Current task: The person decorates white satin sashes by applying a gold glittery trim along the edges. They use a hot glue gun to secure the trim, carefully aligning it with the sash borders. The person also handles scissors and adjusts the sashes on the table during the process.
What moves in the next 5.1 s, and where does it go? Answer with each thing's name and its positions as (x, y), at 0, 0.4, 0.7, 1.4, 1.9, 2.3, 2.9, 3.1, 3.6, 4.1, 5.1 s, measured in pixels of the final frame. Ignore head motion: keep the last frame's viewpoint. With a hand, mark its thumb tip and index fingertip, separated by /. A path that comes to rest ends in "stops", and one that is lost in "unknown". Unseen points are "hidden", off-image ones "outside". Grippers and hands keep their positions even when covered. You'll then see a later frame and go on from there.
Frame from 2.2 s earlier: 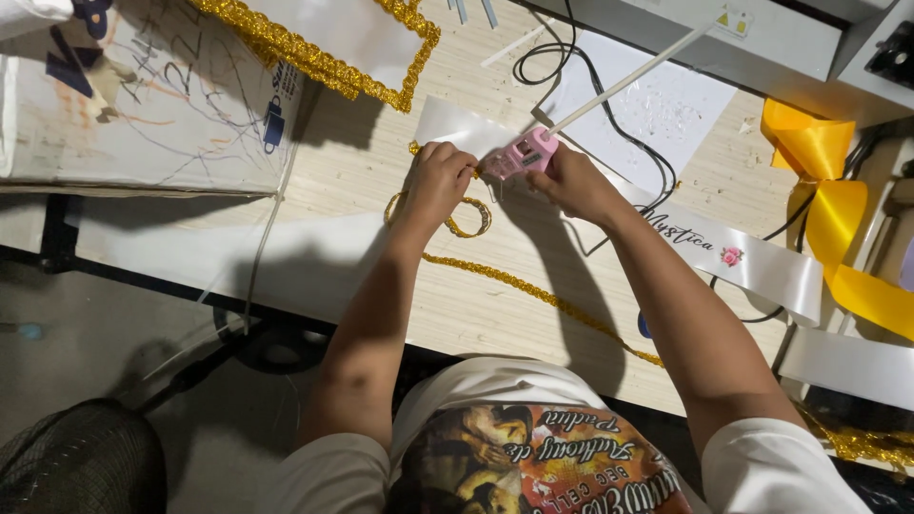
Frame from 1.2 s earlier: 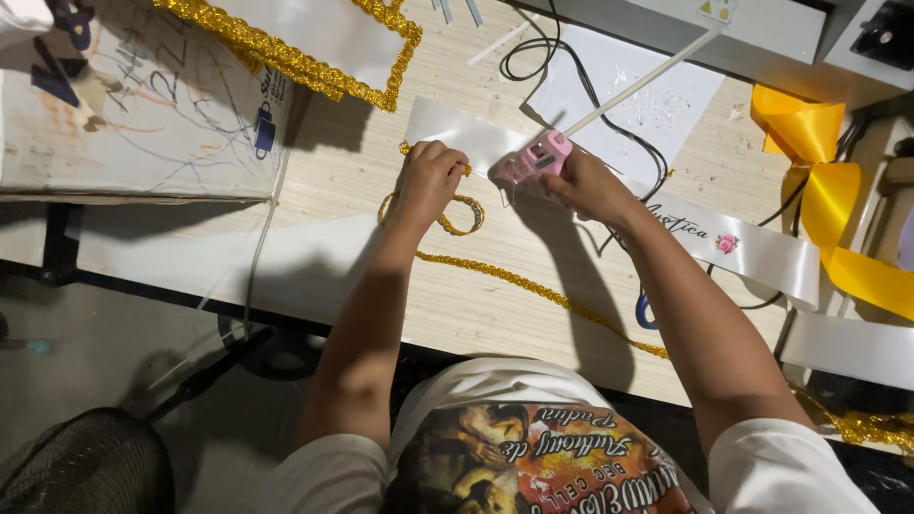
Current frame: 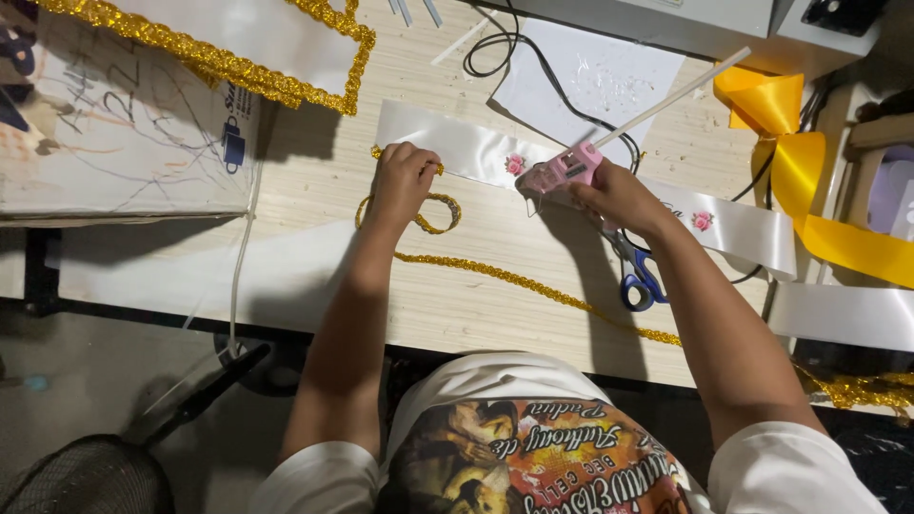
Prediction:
pink hot glue gun: (566, 170) (585, 176) (598, 177) (669, 160) (685, 105) stops
long gold glitter trim: (486, 270) (488, 272) (487, 270) (489, 270) (492, 272) (488, 264) (465, 262) (466, 263) (470, 263) (478, 253) (498, 258)
left hand: (433, 167)/(436, 161) (434, 169)/(436, 161) (434, 168)/(436, 160) (435, 170)/(436, 156) (425, 165)/(415, 147) (414, 195)/(377, 174) (422, 183)/(398, 187) (415, 185)/(404, 192) (444, 200)/(452, 200) (432, 189)/(442, 166) (432, 196)/(450, 170)
right hand: (574, 188)/(575, 186) (589, 195)/(591, 194) (598, 199)/(603, 201) (665, 186)/(663, 183) (666, 130)/(670, 134) (686, 198)/(702, 182) (454, 208)/(448, 201) (469, 208)/(460, 205) (461, 198)/(456, 199) (492, 209)/(494, 208) (548, 208)/(553, 210)

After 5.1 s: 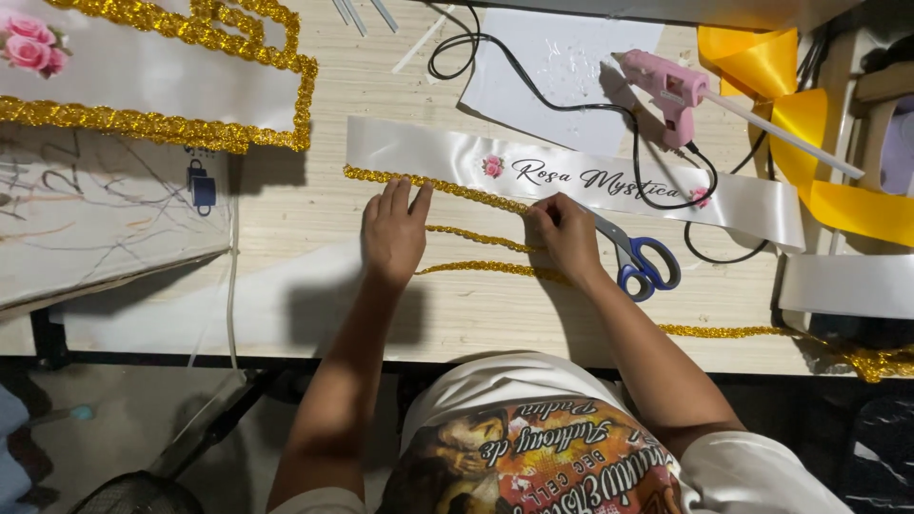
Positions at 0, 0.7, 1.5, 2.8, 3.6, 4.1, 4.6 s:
long gold glitter trim: (486, 266) (489, 267) (489, 263) (472, 260) (468, 259) (473, 259) (480, 259)
left hand: (411, 211)/(426, 183) (414, 209)/(426, 184) (415, 211)/(425, 183) (416, 210)/(423, 184) (446, 216)/(440, 178) (456, 216)/(456, 177) (453, 217)/(453, 180)
right hand: (533, 209)/(539, 210) (539, 195)/(553, 195) (543, 194)/(550, 190) (495, 226)/(492, 197) (490, 224)/(485, 190) (489, 219)/(483, 191) (507, 228)/(501, 199)

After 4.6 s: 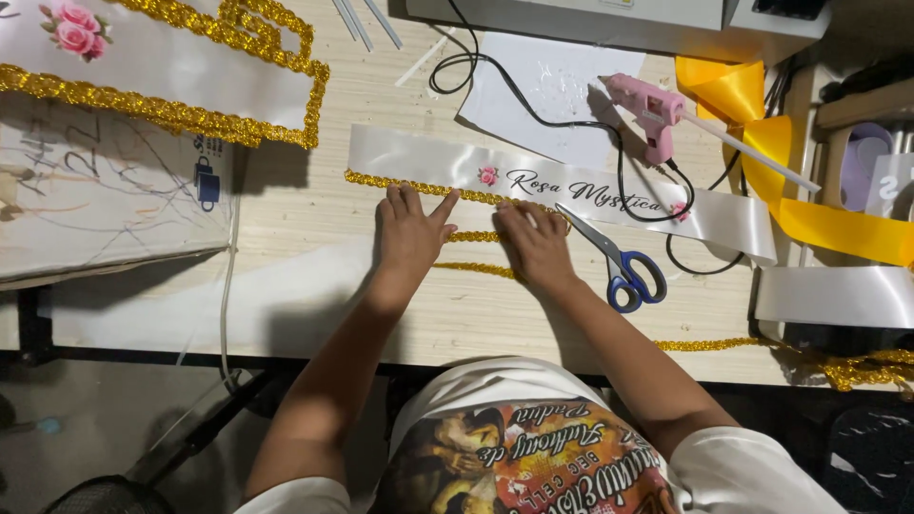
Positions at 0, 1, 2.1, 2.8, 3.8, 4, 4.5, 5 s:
white satin sash printed Rosa Mystica: (564, 187) (564, 187) (564, 187) (564, 187) (565, 193) (564, 193) (545, 193) (546, 196)
long gold glitter trim: (478, 267) (489, 265) (457, 263) (485, 262) (495, 258) (496, 259) (481, 258) (485, 263)
left hand: (453, 226)/(454, 190) (450, 224)/(454, 189) (444, 222)/(431, 185) (438, 221)/(430, 187) (381, 187)/(352, 178) (376, 180)/(358, 179) (341, 179)/(313, 177) (456, 232)/(458, 213)
right hand: (506, 236)/(502, 208) (544, 222)/(537, 202) (467, 223)/(461, 195) (509, 231)/(510, 206) (533, 234)/(528, 213) (533, 235)/(527, 213) (515, 235)/(505, 210) (513, 239)/(506, 213)

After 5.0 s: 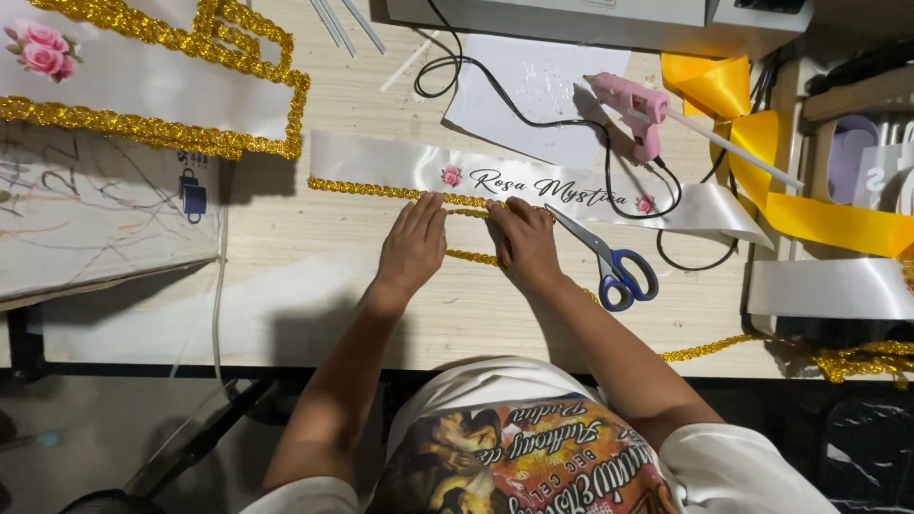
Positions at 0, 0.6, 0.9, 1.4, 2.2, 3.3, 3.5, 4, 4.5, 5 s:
white satin sash printed Rosa Mystica: (530, 186) (530, 186) (527, 186) (532, 180) (530, 179) (515, 175) (495, 175) stops
long gold glitter trim: (471, 257) (480, 262) (481, 261) (494, 259) (470, 255) (465, 244) (466, 242) (475, 248) (492, 323) (493, 328)
left hand: (442, 227)/(442, 208) (441, 224)/(439, 206) (429, 212)/(430, 196) (399, 208)/(404, 191) (404, 219)/(410, 192) (323, 166)/(310, 171) (297, 170)/(285, 174) (388, 209)/(375, 202) (478, 298)/(477, 275) (467, 215)/(464, 204)
right hand: (498, 232)/(490, 206) (504, 234)/(500, 212) (520, 219)/(509, 202) (549, 202)/(542, 186) (492, 239)/(486, 205) (486, 225)/(477, 200) (496, 214)/(483, 198) (500, 215)/(507, 202) (503, 209)/(509, 205) (505, 211)/(500, 210)

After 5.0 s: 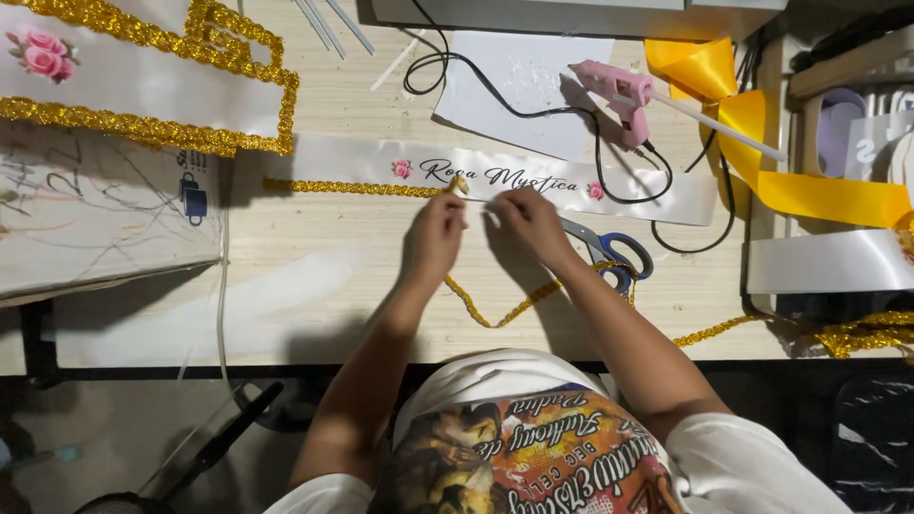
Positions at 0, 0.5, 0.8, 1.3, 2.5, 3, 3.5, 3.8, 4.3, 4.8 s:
long gold glitter trim: (493, 323) (481, 304) (480, 300) (483, 298) (516, 250) (531, 244) (531, 249) (521, 246) (453, 256) (453, 282)
blue-handled scissors: (598, 246) (598, 246) (598, 246) (598, 246) (636, 232) (644, 249) stops
left hand: (462, 212)/(459, 201) (410, 211)/(408, 206) (396, 205)/(398, 206) (395, 196)/(407, 187) (412, 202)/(420, 196) (415, 203)/(421, 194) (413, 202)/(420, 193) (416, 201)/(417, 192) (423, 197)/(414, 195) (430, 206)/(422, 187)
right hand: (500, 205)/(495, 205) (457, 212)/(459, 194) (445, 210)/(446, 192) (536, 216)/(543, 202) (613, 250)/(625, 233) (505, 278)/(504, 272) (654, 307)/(674, 307) (586, 288)/(586, 281) (405, 343)/(401, 328) (458, 261)/(459, 249)

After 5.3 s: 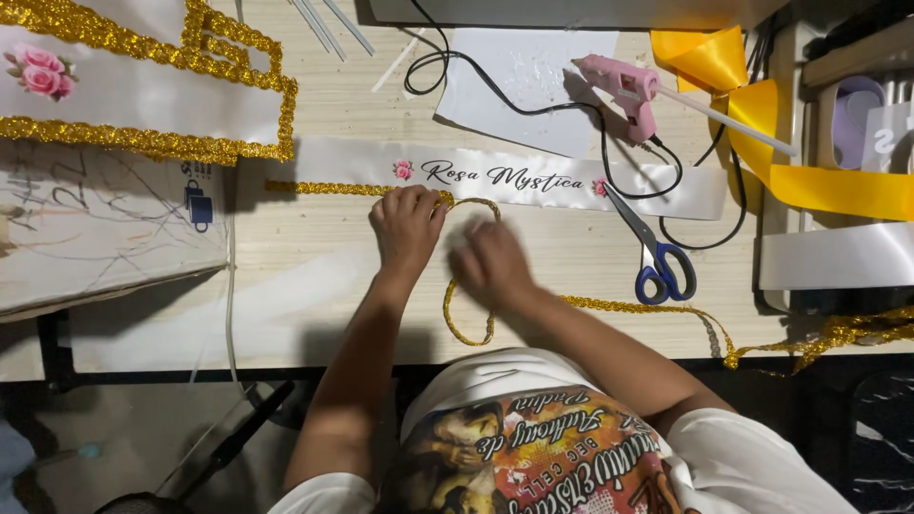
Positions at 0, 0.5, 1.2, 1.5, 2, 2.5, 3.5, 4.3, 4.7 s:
pink hot glue gun: (626, 86) (626, 86) (630, 83) (618, 54) (573, 109) (489, 169) (483, 170) (517, 173) (540, 177)
long gold glitter trim: (451, 293) (469, 344) (480, 292) (479, 291) (477, 291) (476, 296) (473, 291) stops
right hand: (458, 255)/(458, 243) (427, 307)/(418, 300) (635, 108)/(670, 81) (623, 82)/(640, 67) (586, 135)/(584, 126) (500, 182)/(504, 172) (492, 185)/(505, 174) (526, 185)/(537, 177) (548, 188)/(556, 184)

